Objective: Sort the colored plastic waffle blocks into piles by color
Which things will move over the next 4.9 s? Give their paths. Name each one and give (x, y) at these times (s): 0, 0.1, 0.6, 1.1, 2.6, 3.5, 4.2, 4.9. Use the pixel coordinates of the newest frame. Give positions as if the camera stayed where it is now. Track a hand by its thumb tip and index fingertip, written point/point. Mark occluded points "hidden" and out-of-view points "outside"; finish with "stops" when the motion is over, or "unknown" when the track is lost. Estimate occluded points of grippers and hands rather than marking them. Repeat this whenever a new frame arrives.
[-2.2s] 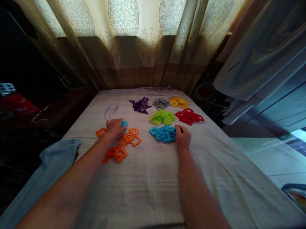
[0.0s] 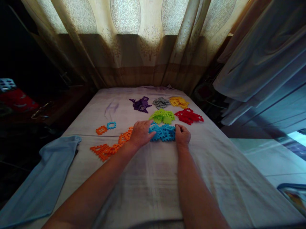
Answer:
blue square frame block: (111, 125) (111, 125) (111, 125) (113, 124) (162, 132) hidden hidden hidden
orange grid waffle block: hidden hidden hidden hidden hidden (118, 136) (131, 123) (130, 122)
left hand: (154, 132)/(153, 122) (160, 134)/(159, 123) (145, 128)/(143, 120) (115, 127)/(112, 122) (121, 148)/(118, 136) (97, 130)/(101, 128) (100, 131)/(102, 129) (101, 133)/(104, 130)
right hand: (177, 126)/(175, 125) (177, 126)/(175, 125) (177, 126)/(174, 125) (177, 126)/(174, 125) (163, 128)/(160, 125) (125, 135)/(125, 132) (137, 124)/(137, 122) (128, 142)/(127, 134)

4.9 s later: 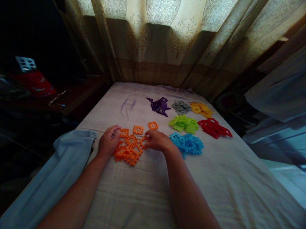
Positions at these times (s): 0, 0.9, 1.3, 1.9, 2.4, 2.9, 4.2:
orange square frame block: (145, 142) (145, 144) (147, 134) (153, 126) (155, 126) hidden hidden
left hand: (119, 132)/(120, 129) (127, 140)/(127, 131) (134, 155)/(132, 137) (132, 141)/(128, 131) (134, 142)/(129, 128) (134, 144)/(133, 134) (133, 144)/(132, 136)
right hand: (146, 146)/(145, 137) (147, 150)/(146, 140) (145, 138)/(150, 133) (153, 126)/(152, 127) (140, 137)/(140, 141) (160, 126)/(159, 126) (151, 129)/(150, 129)

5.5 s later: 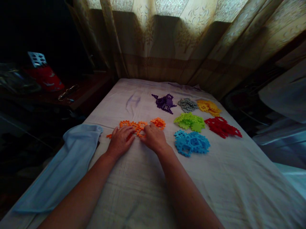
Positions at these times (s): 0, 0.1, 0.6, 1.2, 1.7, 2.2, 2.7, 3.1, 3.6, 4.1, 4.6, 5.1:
orange patterned waffle block: hidden hidden hidden hidden (128, 138) (128, 138) (128, 138) (128, 138) (128, 138) (128, 138) (128, 139) (134, 132)
left hand: (133, 136)/(135, 131) (133, 136)/(135, 131) (134, 137)/(136, 132) (132, 134)/(137, 129) (122, 128)/(123, 123) (121, 128)/(126, 124) (118, 127)/(123, 123) (118, 127)/(123, 123) (122, 128)/(125, 124) (123, 129)/(126, 124) stops
right hand: (141, 135)/(144, 131) (143, 134)/(146, 129) (162, 124)/(166, 123) (142, 133)/(144, 128) (147, 129)/(148, 124) (153, 123)/(151, 122) (142, 131)/(144, 130) (142, 132)/(141, 132) (142, 131)/(143, 130) (147, 126)/(143, 127) (131, 138)/(133, 132) (134, 137)/(136, 130)

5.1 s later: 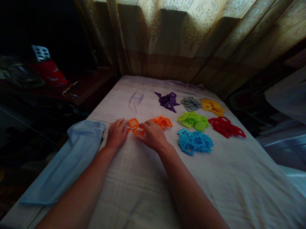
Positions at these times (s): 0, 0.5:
orange patterned waffle block: (138, 129) (156, 121)
left hand: (126, 128)/(129, 122) (131, 132)/(126, 128)
right hand: (137, 135)/(139, 127) (156, 121)/(156, 115)

